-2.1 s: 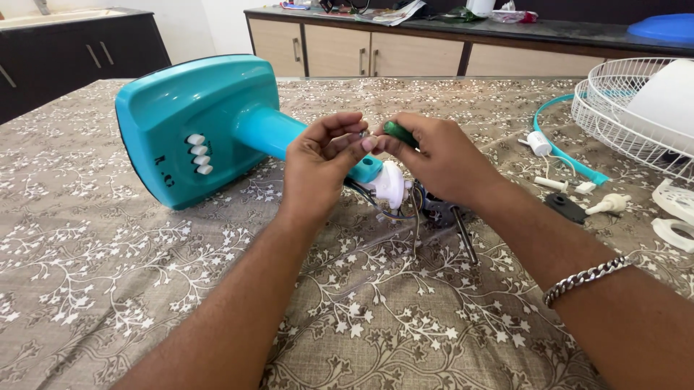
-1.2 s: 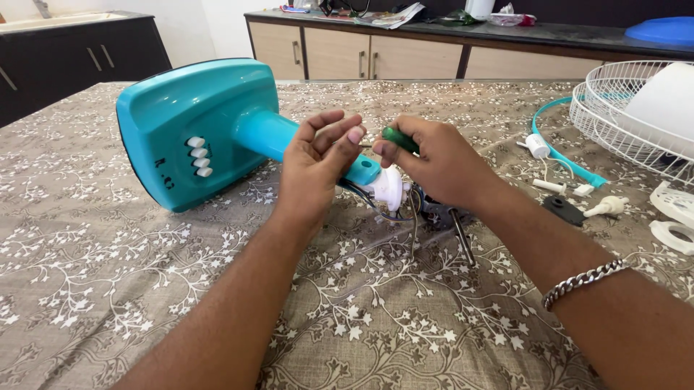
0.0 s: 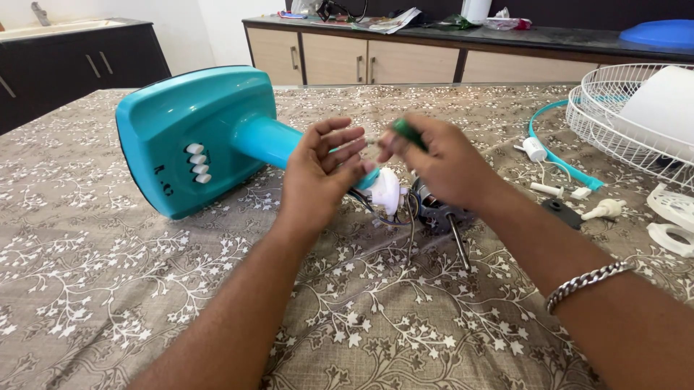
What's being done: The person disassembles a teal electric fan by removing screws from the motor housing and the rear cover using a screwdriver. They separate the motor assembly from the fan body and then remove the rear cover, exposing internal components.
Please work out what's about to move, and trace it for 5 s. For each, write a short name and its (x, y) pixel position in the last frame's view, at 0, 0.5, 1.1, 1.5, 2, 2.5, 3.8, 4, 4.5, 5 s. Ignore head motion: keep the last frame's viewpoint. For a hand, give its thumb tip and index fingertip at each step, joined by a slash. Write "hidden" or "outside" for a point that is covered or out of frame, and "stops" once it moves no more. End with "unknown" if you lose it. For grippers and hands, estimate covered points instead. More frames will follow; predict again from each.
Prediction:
green screwdriver: (410, 134) (414, 129) (400, 147) (398, 147) (399, 143) (398, 142) (409, 139) (411, 136) stops
left hand: (366, 162)/(349, 125) (371, 167)/(358, 129) (349, 144)/(355, 141) (351, 145)/(357, 145) (352, 141)/(342, 123) (365, 151)/(359, 138) (356, 145)/(355, 137) (359, 151)/(356, 144) (358, 148)/(357, 140) (361, 147)/(358, 138)
right hand: (393, 142)/(391, 156) (387, 130)/(393, 144) (374, 155)/(377, 149) (376, 153)/(379, 166) (382, 153)/(390, 168) (382, 149)/(388, 160) (371, 155)/(384, 122) (373, 147)/(388, 121) (375, 152)/(386, 120) (380, 152)/(390, 121)

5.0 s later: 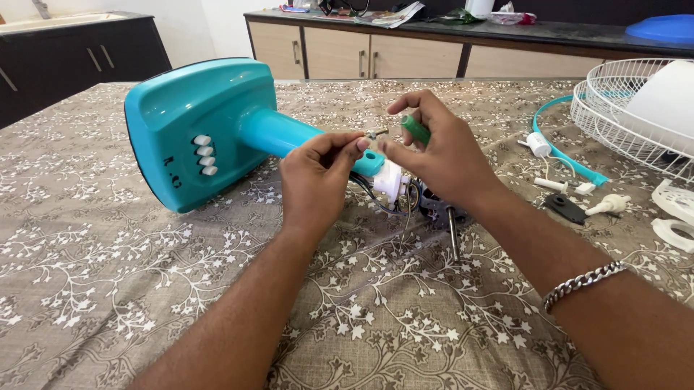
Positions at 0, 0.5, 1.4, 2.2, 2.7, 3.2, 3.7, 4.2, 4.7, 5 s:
green screwdriver: (416, 131) (424, 129) (423, 128) (413, 133) (413, 134) (419, 130) (414, 134) (408, 143) stops
left hand: (364, 143)/(361, 134) (362, 145)/(361, 138) (362, 142)/(363, 137) (359, 140)/(361, 135) (358, 141)/(360, 137) (359, 142)/(362, 138) (358, 138)/(361, 136) (355, 137)/(351, 149) (368, 144)/(363, 144) (363, 143)/(363, 157)
right hand: (383, 148)/(394, 117) (385, 133)/(398, 112) (383, 133)/(397, 115) (373, 153)/(393, 116) (372, 158)/(390, 119) (385, 136)/(399, 118) (372, 153)/(389, 118) (373, 155)/(378, 145) (376, 150)/(380, 139) (375, 149)/(379, 141)

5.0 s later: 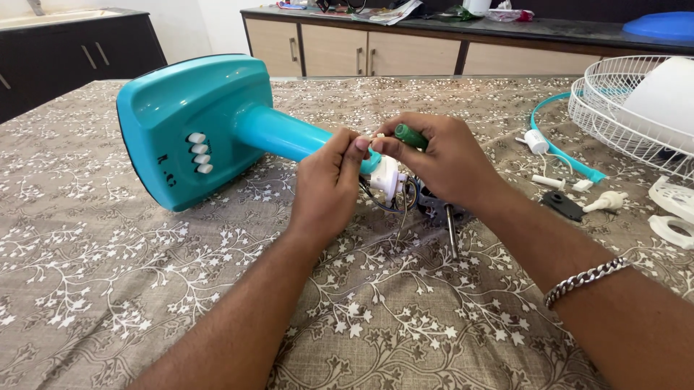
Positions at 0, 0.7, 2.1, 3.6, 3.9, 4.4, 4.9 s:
teal fan base with stand and black underside: (207, 130) (207, 130) (175, 136) (196, 131) (197, 128) (186, 131) (178, 128)
green screwdriver: (411, 136) (543, 83) (494, 158) (474, 173) (463, 171) (440, 154) (433, 144)
metal fan motor with shaft: (441, 207) (441, 207) (440, 178) (432, 173) (421, 171) (399, 157) (393, 149)
white plastic neck joint: (385, 179) (385, 179) (364, 174) (365, 170) (369, 167) (350, 157) (346, 150)
small metal bolt with nut: (373, 139) (501, 89) hidden hidden hidden hidden hidden
left hand: (362, 140)/(362, 154) (264, 130)/(268, 151) (306, 141)/(316, 150) (188, 114)/(98, 22) (177, 136)/(145, 74) (165, 134)/(130, 76) (166, 132)/(132, 77)
right hand: (374, 146)/(378, 138) (501, 99)/(498, 97) (458, 173)/(468, 153) (428, 209)/(458, 152) (419, 203)/(442, 169) (401, 185)/(427, 145) (394, 180)/(423, 135)

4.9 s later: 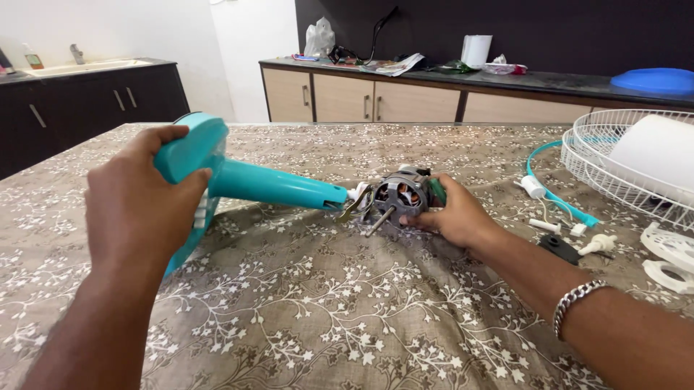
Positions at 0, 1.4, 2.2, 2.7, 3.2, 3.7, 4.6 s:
teal fan base with stand and black underside: (215, 179) (170, 212) (170, 212) (170, 212) (169, 215) (181, 230) (379, 208)
green screwdriver: (437, 192) (449, 210) (528, 244) (525, 247) (521, 250) stops
metal fan motor with shaft: (400, 196) (403, 217) (407, 215) (407, 215) (393, 216) (388, 194) hidden
white plastic neck joint: (357, 195) (349, 223) (349, 223) (349, 223) (349, 223) (349, 220) hidden
left hand: (201, 179)/(177, 134) (275, 153)/(248, 123) (424, 199)/(400, 163) (107, 42)/(104, 48) (143, 114)/(191, 142) (157, 109)/(178, 149) (301, 125)/(299, 166)
right hand: (401, 223)/(428, 181) (431, 242)/(431, 198) (509, 248)/(502, 235) (403, 219)/(432, 172) (379, 247)/(380, 184) (396, 221)/(367, 183) (419, 170)/(416, 165)

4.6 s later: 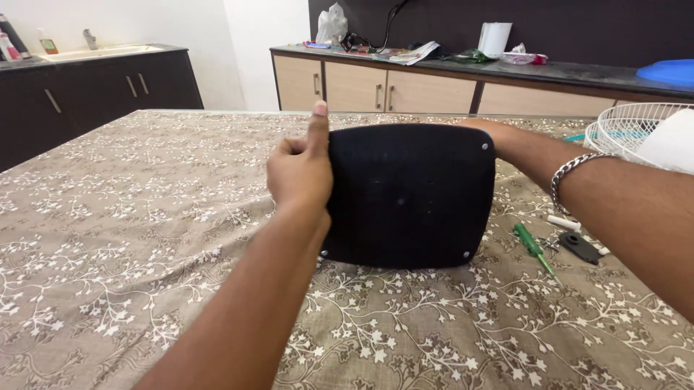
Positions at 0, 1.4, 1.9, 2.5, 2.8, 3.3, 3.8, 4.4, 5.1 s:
teal fan base with stand and black underside: (403, 196) (423, 146) (431, 139) (441, 147) (407, 121) (414, 126) stops
green screwdriver: (534, 248) (554, 172) (446, 135) (456, 162) (430, 190) (424, 201) (424, 201) (413, 203) (400, 213)
small silver screw: (323, 252) (323, 252) (323, 252) (323, 252) (323, 252) (323, 252) (323, 252) (377, 207) hidden
left hand: (323, 110)/(319, 153) (355, 148)/(353, 142) (370, 171)/(352, 155) (386, 164)/(382, 157) (340, 156)/(352, 153) (352, 164)/(370, 176) stops
right hand: (436, 162)/(433, 157) (544, 142)/(538, 157) (436, 138)/(428, 126) (458, 157)/(450, 152) (413, 193)/(421, 181) (399, 205)/(417, 192) (401, 207)/(419, 194) (386, 213)/(407, 183) (384, 219)/(370, 199)

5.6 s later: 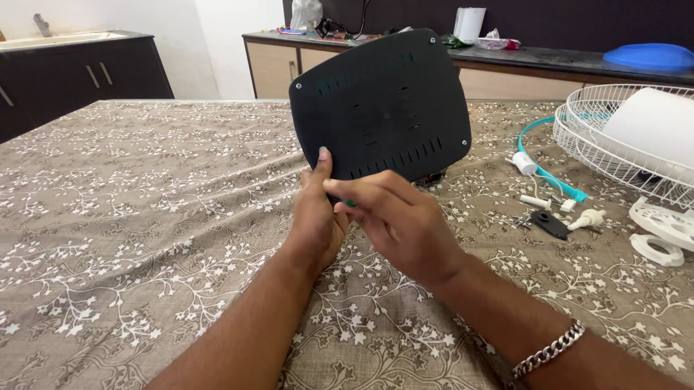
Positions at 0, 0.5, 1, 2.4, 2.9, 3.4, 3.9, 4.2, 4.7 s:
teal fan base with stand and black underside: (381, 113) (383, 114) (384, 117) (385, 119) (384, 118) (382, 121) (392, 119) stops
green screwdriver: (350, 203) (358, 197) hidden (363, 198) (386, 221) (407, 218) hidden hidden hidden
left hand: (318, 147)/(335, 160) (320, 149)/(337, 164) (321, 150)/(352, 159) (320, 149)/(338, 160) (320, 151)/(336, 163) (317, 151)/(333, 163) (330, 152)/(343, 165) stops
right hand: (346, 208)/(332, 185) (349, 210)/(345, 185) (349, 219)/(345, 200) (342, 208)/(343, 176) (360, 204)/(349, 188) (376, 185)/(385, 175) (353, 205)/(363, 196) (356, 210)/(358, 197) (353, 208)/(362, 203)

